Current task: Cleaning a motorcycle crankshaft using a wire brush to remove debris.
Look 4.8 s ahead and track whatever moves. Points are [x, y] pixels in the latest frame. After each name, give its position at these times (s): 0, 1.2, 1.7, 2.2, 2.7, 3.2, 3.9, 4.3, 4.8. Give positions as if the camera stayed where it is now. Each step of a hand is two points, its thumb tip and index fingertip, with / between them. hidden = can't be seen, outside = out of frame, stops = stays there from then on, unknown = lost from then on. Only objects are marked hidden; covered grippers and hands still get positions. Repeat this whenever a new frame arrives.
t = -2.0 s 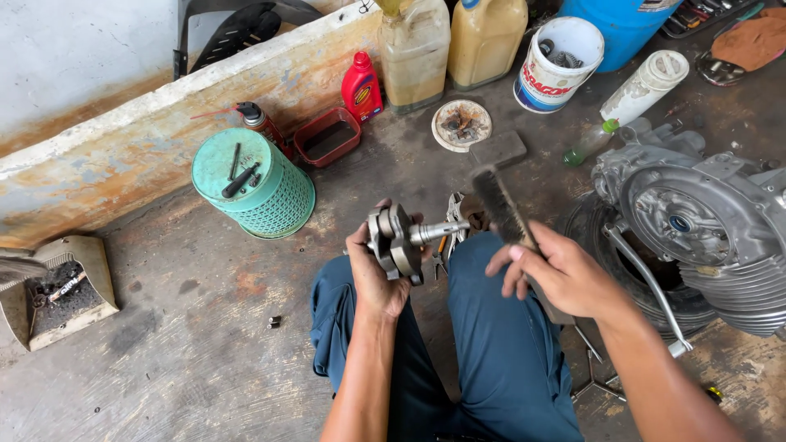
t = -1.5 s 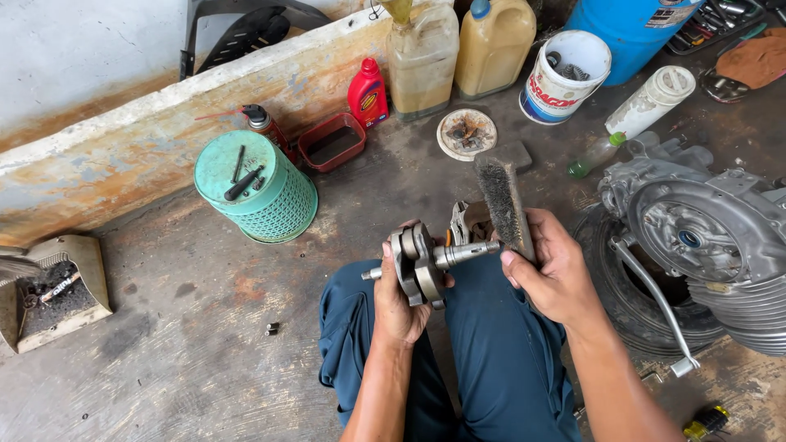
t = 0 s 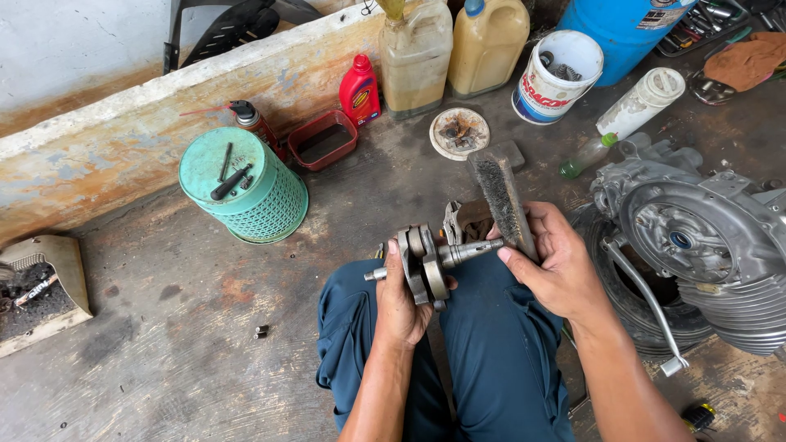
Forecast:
metal crankshaft: [425, 264] [440, 262] [443, 261] [443, 259] [445, 258] [445, 260] [445, 270] [444, 280] [449, 285]
wooden-handled wire brush: [508, 215] [508, 214] [505, 216] [503, 215] [503, 215] [500, 215] [503, 229] [504, 235] [508, 219]
left hand: [388, 244]/[413, 232] [406, 242]/[419, 230] [414, 242]/[426, 228] [416, 239]/[427, 226] [418, 241]/[426, 225] [429, 247]/[427, 225] [431, 262]/[440, 229] [415, 250]/[436, 230] [425, 251]/[442, 244]
right hand: [500, 252]/[509, 212] [511, 253]/[517, 212] [523, 254]/[522, 222] [521, 252]/[521, 218] [519, 255]/[519, 220] [518, 257]/[519, 222] [518, 268]/[519, 229] [523, 264]/[516, 229] [524, 241]/[516, 206]

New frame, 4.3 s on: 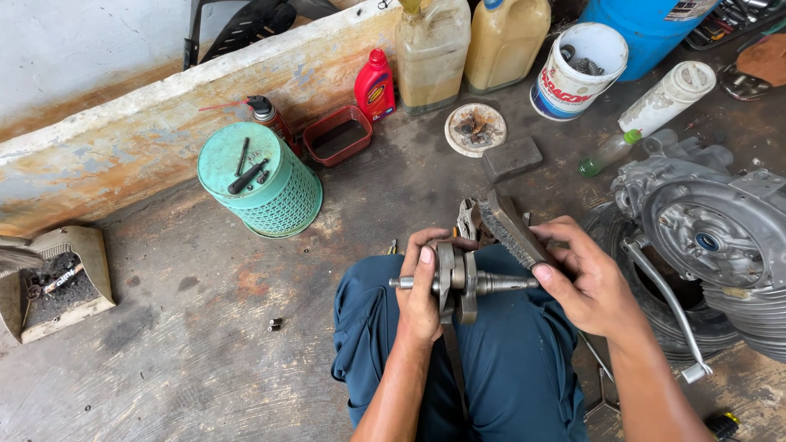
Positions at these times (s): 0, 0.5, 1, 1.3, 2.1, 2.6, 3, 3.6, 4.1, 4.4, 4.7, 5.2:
metal crankshaft: [457, 282] [462, 288] [460, 279] [458, 276] [446, 256] [445, 257] [447, 255] [454, 257] [452, 251] [442, 250] stops
wooden-handled wire brush: [519, 237] [524, 221] [515, 228] [510, 232] [490, 243] [488, 244] [490, 244] [483, 222] [473, 209] [489, 200] [498, 203] [503, 207]
left hand: [427, 252]/[449, 231] [438, 253]/[455, 246] [433, 247]/[456, 233] [430, 244]/[451, 231] [466, 270]/[442, 223] [468, 272]/[443, 224] [468, 270]/[443, 223] [434, 256]/[443, 228] [435, 249]/[440, 227] [415, 243]/[438, 229] [417, 241]/[434, 230] [417, 245]/[432, 233]
right hand: [539, 267]/[532, 231] [541, 244]/[532, 208] [530, 258]/[527, 215] [533, 265]/[533, 216] [475, 288]/[484, 238] [478, 291]/[487, 242] [479, 288]/[488, 241] [470, 264]/[478, 223] [463, 250]/[472, 209] [481, 253]/[492, 206] [488, 253]/[500, 207] [490, 249]/[501, 206]

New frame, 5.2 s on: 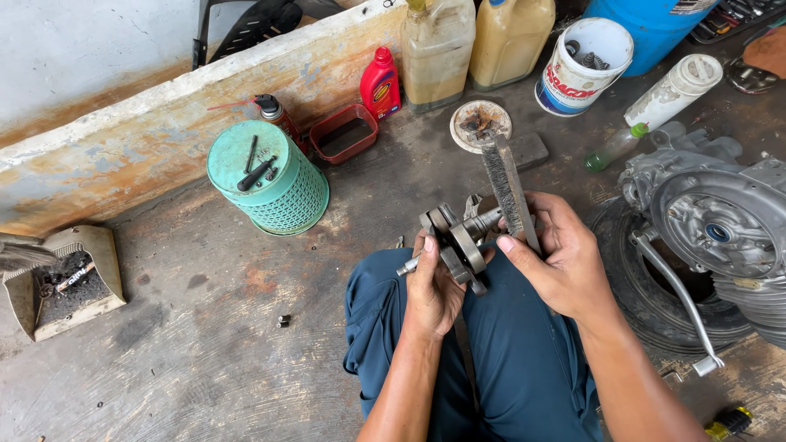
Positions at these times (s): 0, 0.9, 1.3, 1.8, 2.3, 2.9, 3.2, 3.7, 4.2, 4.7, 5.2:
metal crankshaft: [454, 243] [446, 257] [450, 280] [450, 284] [437, 291] [437, 277] [441, 275] [440, 274] stops
wooden-handled wire brush: [513, 200] [548, 217] [536, 236] [533, 245] [542, 253] [516, 257] [519, 252] [523, 254] [532, 252] [551, 252] [550, 252]
left hand: [428, 239]/[442, 227] [404, 242]/[447, 219] [401, 248]/[453, 231] [400, 252]/[458, 237] [418, 257]/[449, 226] [406, 244]/[442, 220] [411, 248]/[441, 220] [413, 247]/[441, 221] [402, 245]/[440, 230] stops
right hand: [501, 242]/[511, 199] [531, 259]/[538, 218] [523, 277]/[524, 227] [525, 284]/[519, 242] [544, 292]/[528, 245] [494, 310]/[496, 262] [486, 303]/[484, 256] [488, 295]/[485, 259] [494, 283]/[497, 249] [498, 271]/[517, 247] [497, 268]/[517, 246]

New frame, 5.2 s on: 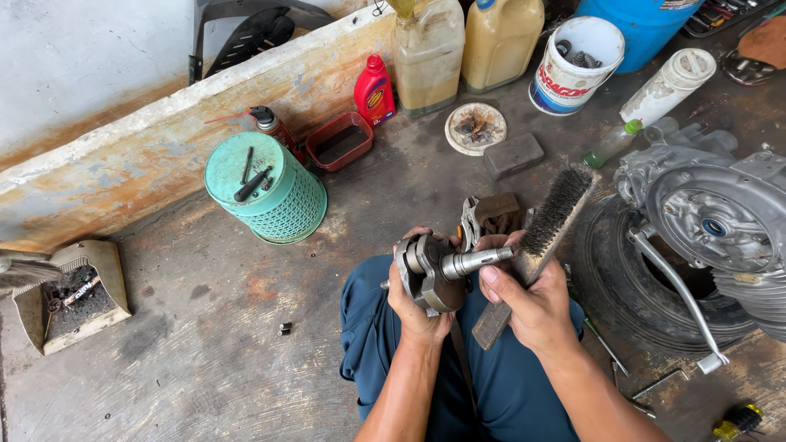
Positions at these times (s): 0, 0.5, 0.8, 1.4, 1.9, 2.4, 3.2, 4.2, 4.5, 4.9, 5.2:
metal crankshaft: [434, 271] [435, 271] [435, 271] [436, 271] [437, 271] [437, 272] [429, 246] [487, 235] [505, 216] [449, 226] [444, 226]
wooden-handled wire brush: hidden hidden [541, 243] hidden hidden hidden [713, 280] [562, 214] [585, 213] [629, 211] [629, 211]
left hand: [391, 246]/[424, 231] [392, 247]/[425, 232] [392, 248]/[425, 231] [394, 248]/[426, 230] [395, 249]/[425, 232] [398, 253]/[421, 234] [392, 240]/[433, 224] [457, 222]/[485, 207] [473, 201]/[504, 182] [424, 218]/[449, 199] [419, 215]/[443, 197]
right hand: [486, 270]/[506, 246] [489, 270]/[508, 245] [489, 268]/[507, 246] [491, 267]/[508, 245] [491, 266]/[508, 245] [496, 262]/[514, 245] [553, 215]/[550, 213] [507, 247]/[512, 229] [583, 243]/[584, 232] [577, 221]/[575, 211] [556, 222]/[545, 213]

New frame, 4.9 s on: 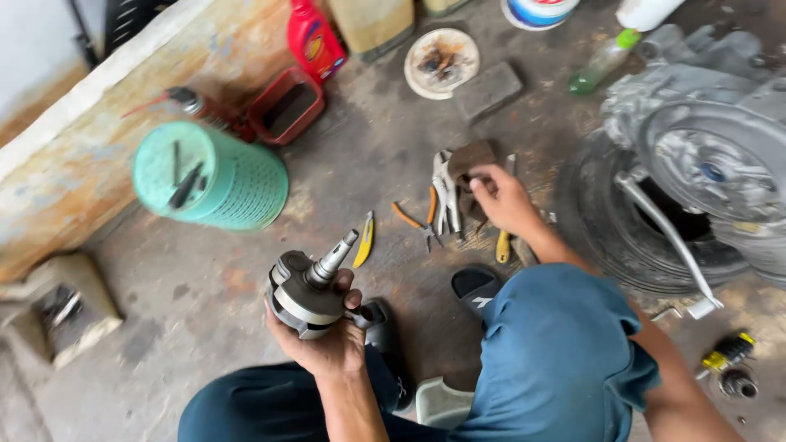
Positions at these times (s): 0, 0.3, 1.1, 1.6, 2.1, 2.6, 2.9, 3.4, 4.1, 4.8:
metal crankshaft: [308, 291] [300, 296] [372, 243] [541, 232] [517, 270] [526, 174] [519, 182] [473, 201] [314, 261] [317, 261]
brown rag: [470, 172] [470, 172] [470, 172] [470, 172] [470, 172] [470, 172] [470, 172] [431, 190] [402, 204] [407, 192]
left hand: [271, 298]/[298, 257] [261, 301]/[287, 260] [274, 223]/[357, 183] [473, 326]/[493, 154] [476, 313]/[498, 189] [401, 234]/[411, 206] [394, 232]/[396, 205] [484, 287]/[408, 156] [292, 263]/[293, 248] [270, 258]/[296, 230]
right hand: [477, 187]/[473, 174] [447, 210]/[435, 200] [662, 163]/[640, 93] [524, 312]/[590, 132] [475, 343]/[547, 177] [625, 136]/[512, 199] [619, 144]/[484, 189] [571, 178]/[468, 246] [409, 167]/[419, 173] [434, 229]/[448, 200]

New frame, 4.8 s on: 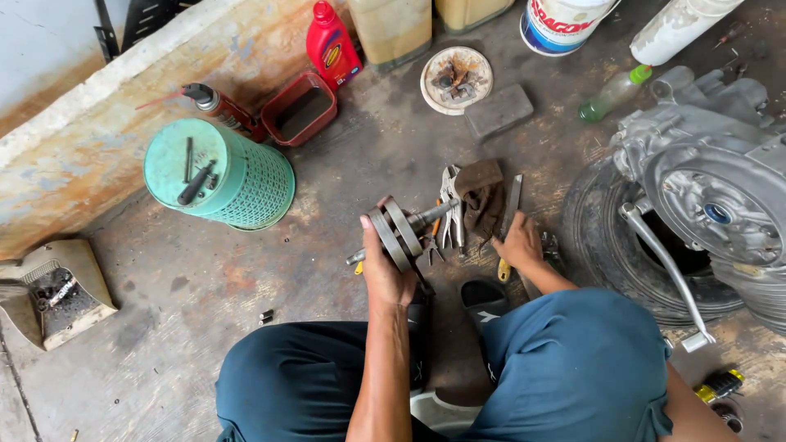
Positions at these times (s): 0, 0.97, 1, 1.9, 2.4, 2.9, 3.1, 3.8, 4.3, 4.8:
metal crankshaft: [397, 235] [341, 256] [340, 257] [479, 255] [521, 258] [508, 247] [510, 264] [496, 292] [491, 303] [489, 312]
wooden-handled wire brush: [532, 279] [532, 279] [532, 279] [557, 286] [704, 244] [756, 297] [648, 332] [530, 294] [520, 293] [519, 305]
left hand: [358, 217]/[384, 199] [291, 245]/[328, 226] [289, 244]/[327, 227] [449, 222]/[479, 233] [488, 228]/[529, 205] [467, 215]/[518, 199] [473, 234]/[521, 213] [473, 273]/[503, 274] [475, 287]/[504, 291] [480, 279]/[480, 270]
right hand: [495, 240]/[518, 216] [432, 243]/[428, 233] [431, 248]/[426, 239] [564, 311]/[570, 293] [732, 283]/[714, 223] [752, 307]/[765, 254] [638, 347]/[677, 285] [522, 346]/[544, 302] [514, 340]/[530, 299] [510, 351]/[523, 316]

